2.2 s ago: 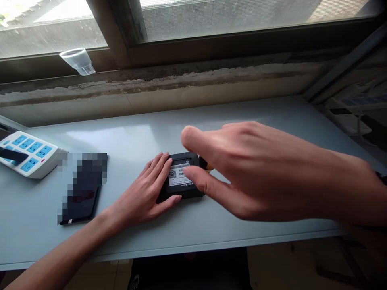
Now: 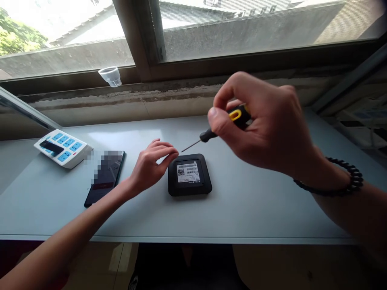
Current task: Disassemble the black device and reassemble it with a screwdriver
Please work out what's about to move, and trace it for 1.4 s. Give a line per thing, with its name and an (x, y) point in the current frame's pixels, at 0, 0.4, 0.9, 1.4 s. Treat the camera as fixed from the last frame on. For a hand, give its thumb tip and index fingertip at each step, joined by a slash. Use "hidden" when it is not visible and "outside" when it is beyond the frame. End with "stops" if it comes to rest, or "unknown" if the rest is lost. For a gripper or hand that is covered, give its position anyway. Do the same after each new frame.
black and yellow screwdriver: (230, 119) (236, 103) (214, 136) (181, 152)
left hand: (177, 155)/(179, 158) (179, 149)/(183, 150) (179, 171)/(178, 153) (185, 190)/(184, 163)
right hand: (217, 108)/(227, 114) (223, 99)/(234, 104) (198, 138)/(203, 142) (174, 150)/(178, 154)

